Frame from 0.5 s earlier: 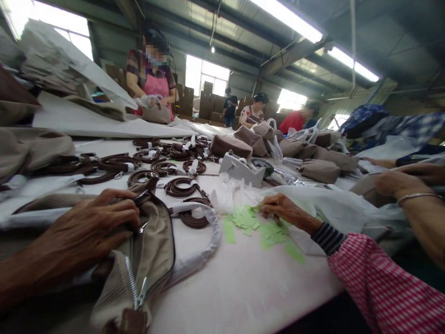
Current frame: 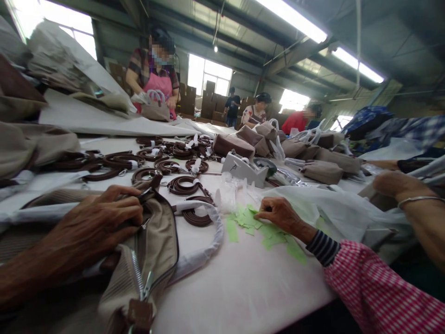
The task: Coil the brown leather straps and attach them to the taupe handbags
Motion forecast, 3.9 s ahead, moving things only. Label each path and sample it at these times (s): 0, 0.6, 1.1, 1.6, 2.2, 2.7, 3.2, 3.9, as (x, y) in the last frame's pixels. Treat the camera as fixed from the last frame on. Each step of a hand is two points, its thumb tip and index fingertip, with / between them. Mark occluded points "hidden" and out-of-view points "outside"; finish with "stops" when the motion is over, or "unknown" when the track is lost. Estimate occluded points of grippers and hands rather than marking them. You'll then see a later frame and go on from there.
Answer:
taupe handbag with wrapped handles: hidden (106, 284) (103, 288) (97, 303) (96, 303) (97, 302) (84, 303) (85, 298)
small green paper tag: (254, 214) (220, 197) hidden hidden hidden hidden hidden hidden
right hand: (255, 214)/(265, 216) (224, 196)/(224, 201) (146, 209)/(147, 210) (151, 209)/(149, 213) (151, 207)/(148, 209) (156, 225)/(152, 229) (150, 233)/(148, 233) (156, 219)/(144, 215)

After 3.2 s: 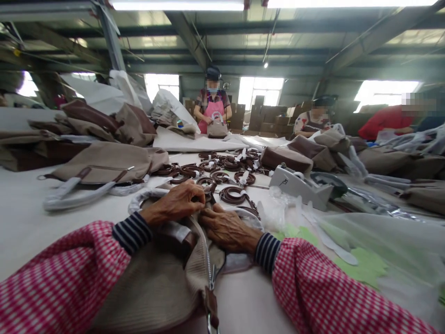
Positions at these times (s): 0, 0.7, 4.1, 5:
taupe handbag with wrapped handles: (167, 267) (168, 263) (180, 251) (176, 256)
right hand: (206, 230)/(204, 230) (210, 220)/(203, 214) (304, 229)/(305, 238) (247, 208)/(243, 199)

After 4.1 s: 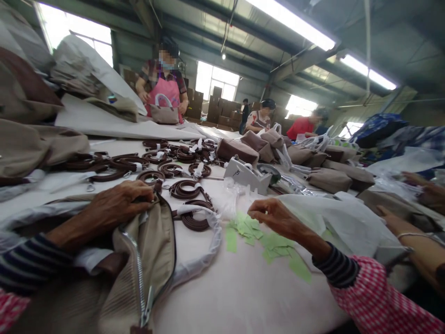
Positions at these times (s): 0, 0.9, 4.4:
taupe handbag with wrapped handles: (108, 274) (98, 283) (82, 284)
left hand: (152, 201)/(149, 203) (144, 206)/(140, 209) (134, 220)/(125, 222)
right hand: (251, 214)/(251, 221) (202, 202)/(198, 193) (245, 242)/(258, 259)

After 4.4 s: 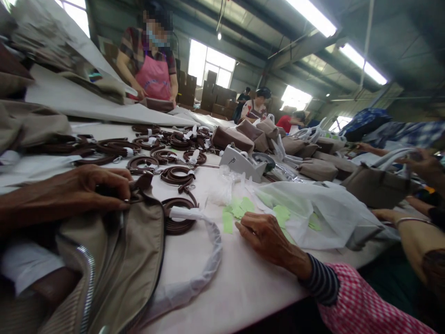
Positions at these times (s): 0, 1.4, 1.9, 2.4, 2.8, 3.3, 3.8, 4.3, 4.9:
taupe handbag with wrapped handles: (76, 264) (81, 270) (75, 274) (69, 278) (69, 285) (62, 289) (62, 290) (62, 295) (60, 298)
coiled brown leather strap: (177, 215) (177, 215) (177, 215) (177, 215) (172, 216) (184, 226) stops
right hand: (239, 224)/(252, 239) (247, 249)/(259, 257) (242, 228)/(247, 234) (204, 187)/(203, 189) (196, 200)/(196, 205) (195, 200)/(193, 208) (210, 183)/(207, 189) (203, 195)/(204, 199) (197, 194)/(201, 200)

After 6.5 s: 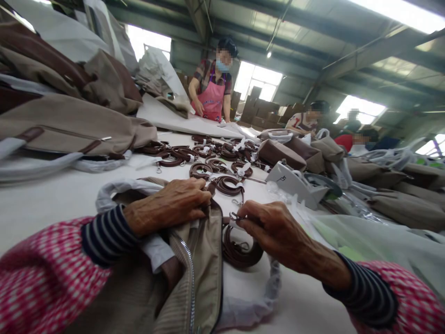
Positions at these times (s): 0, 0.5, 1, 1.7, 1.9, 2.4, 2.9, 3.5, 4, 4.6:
taupe handbag with wrapped handles: (163, 271) (165, 267) (168, 271) (159, 277) (158, 278) (158, 276) (161, 273) (161, 273) (162, 275) (161, 279)
coiled brown leather strap: (242, 245) (244, 234) (300, 208) (245, 266) (246, 267) (245, 268) (244, 265) (243, 265) (243, 260) (241, 259)
left hand: (202, 213)/(201, 210) (202, 207)/(201, 211) (199, 202)/(199, 204) (195, 198)/(188, 201) (194, 199)/(188, 201) (197, 198)/(191, 202) (188, 204)/(199, 208) (185, 204)/(192, 206) (194, 210)/(195, 203) (183, 201)/(193, 203)
right hand: (239, 221)/(241, 225) (257, 182)/(257, 185) (345, 130)/(359, 148) (219, 213)/(218, 215) (219, 214)/(220, 216) (217, 214)/(217, 216) (216, 213)/(214, 214) (208, 213)/(208, 211) (205, 212)/(206, 210) (203, 210)/(203, 208)

